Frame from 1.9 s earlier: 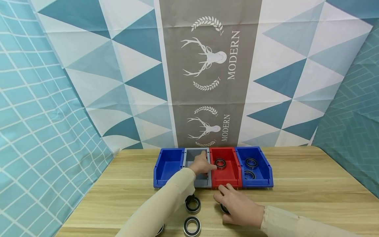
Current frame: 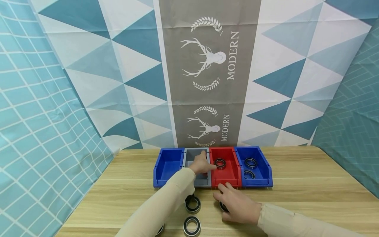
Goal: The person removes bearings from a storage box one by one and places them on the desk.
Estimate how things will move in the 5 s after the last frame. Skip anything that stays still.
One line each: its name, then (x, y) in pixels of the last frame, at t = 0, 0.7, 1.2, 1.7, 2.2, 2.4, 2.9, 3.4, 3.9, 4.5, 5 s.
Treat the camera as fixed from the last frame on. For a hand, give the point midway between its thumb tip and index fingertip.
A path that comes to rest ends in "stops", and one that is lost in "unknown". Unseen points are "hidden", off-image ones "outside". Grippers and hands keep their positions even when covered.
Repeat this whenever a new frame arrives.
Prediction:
right hand: (217, 210) (217, 210) (217, 210) (217, 210) (216, 211) (216, 212) (217, 211) (214, 207) (215, 199) (216, 180) (218, 173)

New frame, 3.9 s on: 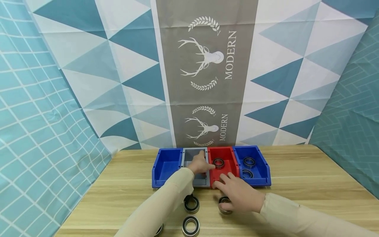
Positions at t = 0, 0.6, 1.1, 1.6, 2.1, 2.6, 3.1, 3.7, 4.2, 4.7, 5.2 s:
right hand: (213, 199) (215, 179) (216, 172) (214, 167) stops

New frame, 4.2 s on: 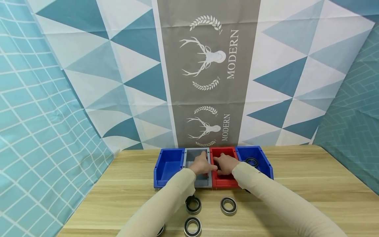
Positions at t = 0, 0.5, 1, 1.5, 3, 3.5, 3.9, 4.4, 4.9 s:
black and silver ball bearing: (220, 165) (221, 166) (221, 165) (223, 165) (228, 169) (229, 176) (230, 181) (231, 187) (230, 194)
right hand: (212, 167) (212, 169) (213, 167) (213, 165) (218, 172) (219, 177) (222, 183) (222, 192) (221, 200)

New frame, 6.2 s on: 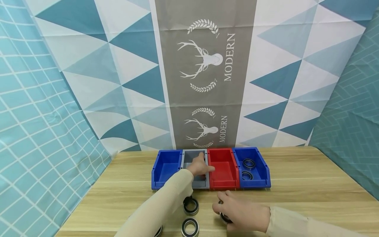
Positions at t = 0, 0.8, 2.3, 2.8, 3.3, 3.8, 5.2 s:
black and silver ball bearing: (227, 217) (226, 229) (227, 233) stops
left hand: (206, 162) (207, 164) (207, 162) (207, 164) (205, 161) (214, 153) (235, 164)
right hand: (218, 226) outside outside outside (222, 228) (240, 186) (241, 173)

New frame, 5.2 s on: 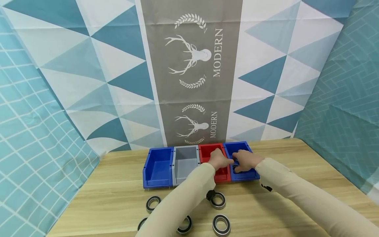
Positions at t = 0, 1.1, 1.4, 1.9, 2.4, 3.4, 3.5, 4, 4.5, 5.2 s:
black and silver ball bearing: (237, 169) (236, 166) (236, 165) (236, 164) (237, 163) (239, 162) (240, 162) (241, 163) (243, 164) (247, 171)
right hand: (232, 167) (233, 169) (233, 169) (232, 167) (231, 165) (232, 164) (232, 164) (234, 166) (236, 169) (240, 174)

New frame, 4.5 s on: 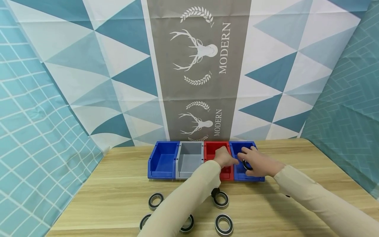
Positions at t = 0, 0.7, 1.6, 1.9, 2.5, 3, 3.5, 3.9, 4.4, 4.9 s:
black and silver ball bearing: (248, 165) (252, 171) (253, 180) (253, 182) (254, 186) (255, 189) (255, 192) (254, 195) (253, 199) (251, 201)
right hand: (241, 169) (245, 174) (245, 183) (244, 185) (245, 191) (245, 194) (246, 197) (246, 200) (246, 204) (244, 208)

